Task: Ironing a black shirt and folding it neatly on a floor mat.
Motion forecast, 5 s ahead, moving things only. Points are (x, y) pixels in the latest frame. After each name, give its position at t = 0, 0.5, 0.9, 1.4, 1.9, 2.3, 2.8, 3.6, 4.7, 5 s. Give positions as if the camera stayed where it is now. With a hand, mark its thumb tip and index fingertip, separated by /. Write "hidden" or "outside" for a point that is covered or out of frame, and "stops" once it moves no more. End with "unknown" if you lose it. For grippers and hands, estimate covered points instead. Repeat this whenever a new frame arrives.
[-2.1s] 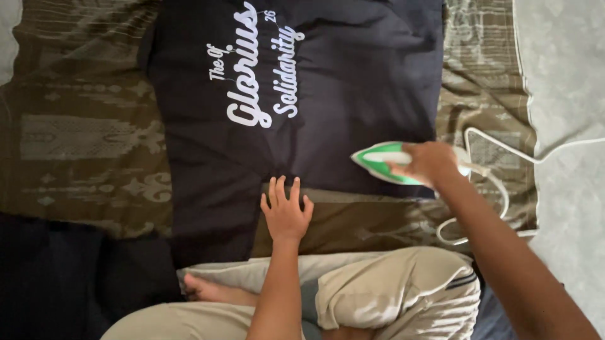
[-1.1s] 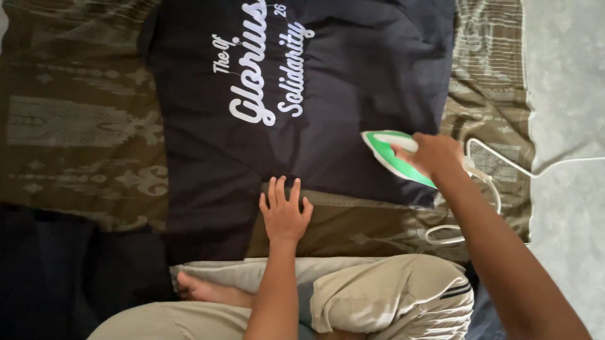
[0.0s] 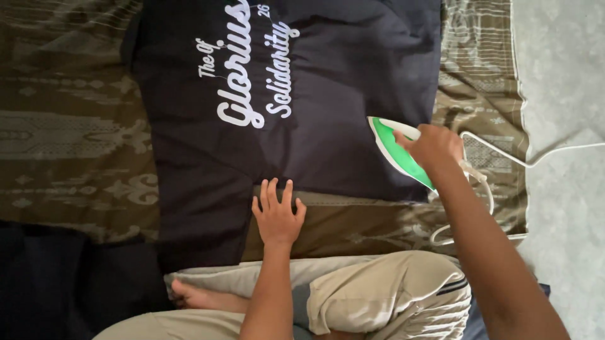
green and white iron: (411, 149) (387, 144) (361, 141) (391, 152) (361, 149) (342, 143) (384, 149) (389, 152) (302, 153) (284, 149)
left hand: (295, 200)/(289, 182) (295, 199)/(289, 181) (295, 199)/(289, 181) (295, 200)/(289, 182) (295, 200)/(289, 182) (295, 200)/(289, 181) (298, 203)/(292, 183) (296, 201)/(290, 182) (226, 208)/(211, 187) (228, 210)/(212, 187)
right hand: (392, 137)/(419, 138) (364, 144)/(388, 137) (337, 143)/(361, 134) (371, 153)/(393, 143) (335, 155)/(357, 141) (314, 147)/(339, 135) (362, 136)/(386, 134) (368, 153)/(388, 140) (278, 163)/(303, 145) (260, 156)/(284, 138)

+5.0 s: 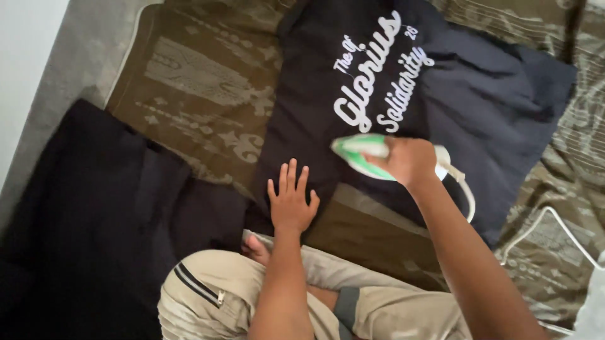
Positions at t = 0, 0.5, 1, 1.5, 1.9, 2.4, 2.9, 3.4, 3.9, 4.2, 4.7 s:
green and white iron: (388, 157) (368, 138) (341, 119) (325, 101) (320, 91) (320, 93) (451, 184) (467, 216) (368, 154) (331, 130) (352, 144)
right hand: (364, 155)/(389, 148) (347, 138)/(374, 134) (319, 116)/(345, 108) (299, 88)/(333, 90) (297, 71)/(328, 83) (292, 82)/(324, 82) (436, 162)/(460, 172) (452, 210)/(473, 207) (348, 150)/(372, 147) (304, 122)/(332, 120) (329, 133)/(355, 135)

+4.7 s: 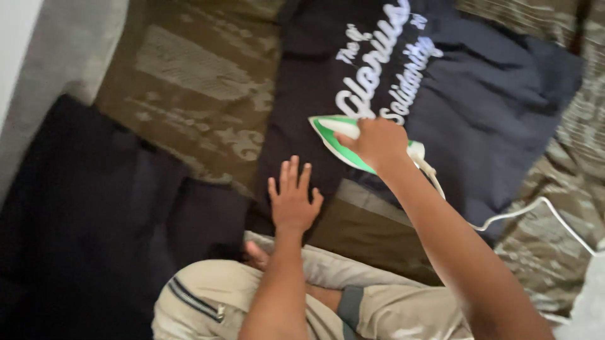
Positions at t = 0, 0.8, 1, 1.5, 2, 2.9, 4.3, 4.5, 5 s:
green and white iron: (361, 144) (467, 223) (428, 207) (334, 171) (307, 160) (288, 166) (295, 219) (296, 204) (303, 161)
left hand: (314, 191)/(308, 164) (318, 193)/(310, 166) (298, 187)/(291, 164) (252, 199)/(238, 198) (241, 219)/(221, 220) (237, 231)/(223, 208) (227, 215)/(216, 211) (234, 222)/(214, 213) (237, 223)/(216, 212)
right hand: (338, 133)/(364, 134) (452, 213)/(469, 211) (409, 203)/(427, 196) (310, 173)/(332, 160) (277, 157)/(308, 148) (262, 161)/(291, 155) (275, 223)/(294, 209) (276, 203)/(301, 192) (279, 147)/(311, 147)

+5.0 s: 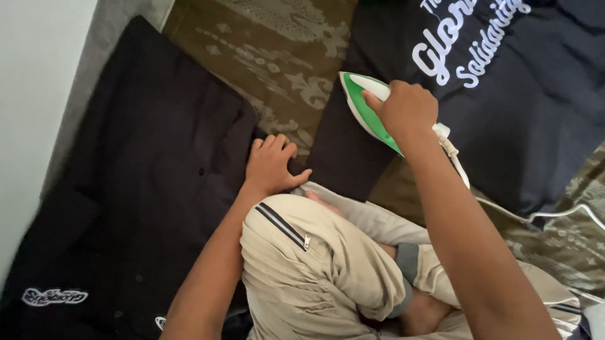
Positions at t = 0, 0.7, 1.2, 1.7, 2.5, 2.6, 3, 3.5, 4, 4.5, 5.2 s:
green and white iron: (384, 112) (375, 145) (393, 104) (383, 96) (400, 71) (398, 69) (395, 69) (409, 61) (418, 11) (429, 72) (583, 229)
left hand: (308, 171)/(290, 158) (309, 172)/(291, 158) (309, 172)/(289, 159) (309, 171)/(289, 159) (309, 170)/(288, 159) (309, 169)/(288, 159) (310, 170)/(290, 159) (311, 170)/(290, 159) (313, 168)/(293, 159) (313, 171)/(294, 162) (406, 168)/(401, 149)
right hand: (363, 95)/(393, 99) (350, 148)/(372, 137) (369, 93)/(397, 90) (364, 79)/(394, 78) (382, 40)/(412, 47) (379, 41)/(409, 47) (375, 42)/(403, 47) (390, 28)/(419, 35) outside (409, 53)/(435, 55) (589, 210)/(598, 224)

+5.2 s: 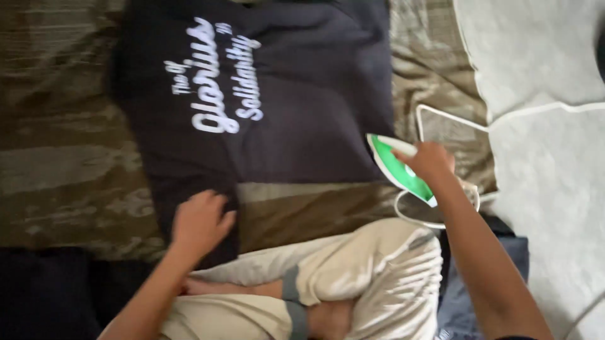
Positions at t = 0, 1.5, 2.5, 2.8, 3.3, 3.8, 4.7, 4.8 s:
green and white iron: (406, 169) (473, 161) stops
black shirt with large white lettering: (263, 96) (263, 96) (262, 99) (265, 115) (272, 160) (280, 156) (275, 151) (275, 151)
left hand: (233, 219)/(223, 206) (302, 193)/(302, 174) (144, 161)/(144, 164) (102, 186)/(105, 185) (135, 268)/(121, 284) (166, 263)/(157, 274) (371, 178)/(368, 154) (382, 167)/(375, 142)
right hand: (394, 156)/(417, 157) (457, 190)/(480, 188) (379, 162)/(385, 163) (426, 162)/(425, 163) (423, 205)/(425, 203) (423, 216)/(423, 213) (471, 186)/(495, 182) (469, 181)/(490, 175)

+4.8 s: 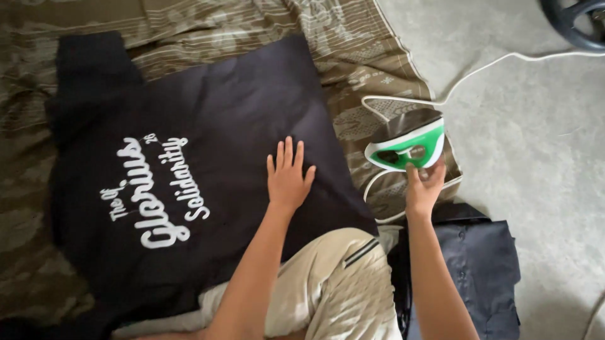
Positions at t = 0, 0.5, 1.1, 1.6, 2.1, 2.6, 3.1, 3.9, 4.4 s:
green and white iron: (408, 144) (364, 123) (273, 173) (295, 152) (277, 151) (280, 137) (278, 134) (264, 142) (269, 139)
left hand: (312, 170)/(299, 145) (316, 194)/(316, 171) (227, 225)/(209, 204) (220, 223)/(203, 203) stops
right hand: (412, 166)/(433, 155) (376, 143)/(386, 130) (266, 171)/(281, 155) (283, 149)/(302, 136) (269, 154)/(292, 138) (265, 135)/(291, 126) (263, 127)/(291, 122) (250, 145)/(275, 131) (251, 133)/(277, 121)

